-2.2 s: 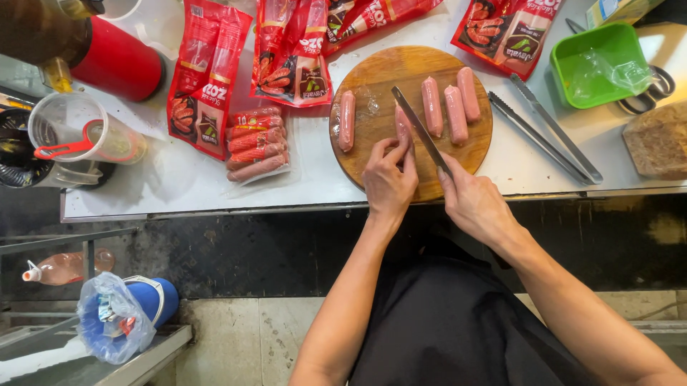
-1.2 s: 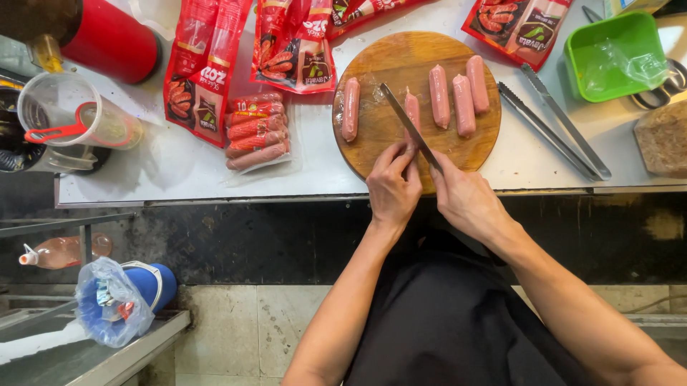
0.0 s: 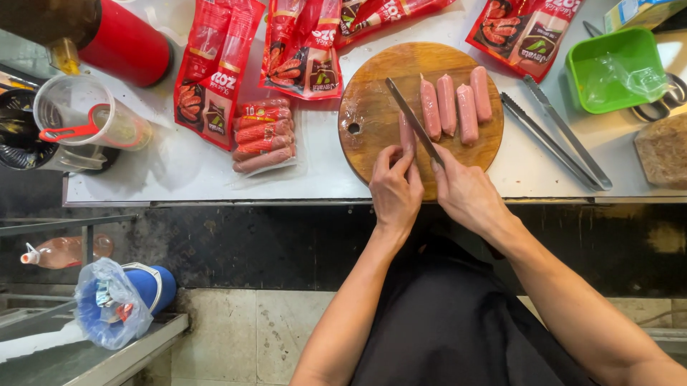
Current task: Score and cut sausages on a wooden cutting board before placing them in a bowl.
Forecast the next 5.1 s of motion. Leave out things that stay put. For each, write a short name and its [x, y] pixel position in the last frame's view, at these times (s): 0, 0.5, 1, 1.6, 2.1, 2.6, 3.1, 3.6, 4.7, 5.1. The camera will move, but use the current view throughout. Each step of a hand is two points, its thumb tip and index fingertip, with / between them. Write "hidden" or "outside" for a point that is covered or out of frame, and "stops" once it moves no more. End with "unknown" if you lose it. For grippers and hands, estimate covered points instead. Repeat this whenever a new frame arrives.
cleaver with wooden handle: [419, 128] [414, 150] [436, 136] [417, 135] [407, 135] [405, 150] [517, 132] [554, 128] [556, 154] [576, 173]
pink sausage: [408, 139] [405, 135] [401, 133] [402, 139] [403, 137] [398, 136] [415, 88] hidden hidden hidden
bunch of pink sausages: [465, 105] [465, 105] [465, 105] [465, 105] [465, 105] [465, 105] [465, 108] [460, 90] [424, 93] [395, 84]
left hand: [411, 163]/[410, 146] [405, 170]/[407, 153] [414, 155]/[404, 151] [402, 156]/[403, 146] [401, 172]/[403, 158] [398, 169]/[398, 153] [465, 113]/[405, 59] [477, 124]/[446, 61] [446, 91]/[442, 66] [414, 82]/[404, 59]
right hand: [435, 169]/[431, 145] [432, 185]/[426, 160] [451, 178]/[449, 159] [432, 173]/[430, 151] [425, 177]/[422, 150] [423, 189]/[420, 163] [517, 164]/[518, 146] [560, 151]/[551, 136] [560, 172]/[539, 161] [571, 197]/[555, 190]

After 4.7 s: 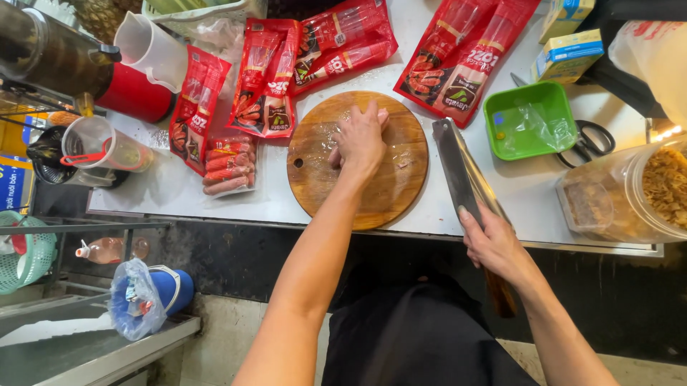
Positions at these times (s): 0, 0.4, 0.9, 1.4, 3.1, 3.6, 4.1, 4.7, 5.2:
cleaver with wooden handle: [463, 195] [471, 215] [551, 385] outside outside [443, 358] [455, 92] outside outside
bunch of pink sausages: [360, 135] [326, 130] [461, 166] outside hidden hidden hidden hidden hidden
left hand: [378, 133]/[373, 112] [341, 128]/[330, 110] [481, 161]/[458, 167] outside outside [234, 264]/[253, 269] [331, 122]/[324, 96] [305, 88]/[299, 86] [332, 75]/[322, 81]
right hand: [459, 213]/[452, 200] [467, 237]/[463, 229] [526, 383]/[513, 383] outside outside [456, 352]/[480, 315] [457, 139]/[479, 92] [414, 37]/outside outside

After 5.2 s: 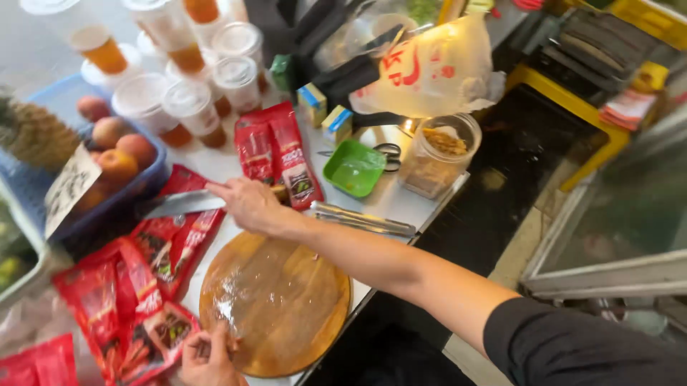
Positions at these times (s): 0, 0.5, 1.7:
cleaver with wooden handle: [199, 202] [299, 207] hidden
left hand: [224, 326]/[219, 338] [438, 224]/[425, 228] [578, 59]/[570, 52]
right hand: [229, 209]/[209, 187] [537, 173]/[528, 154] [600, 100]/[590, 105]

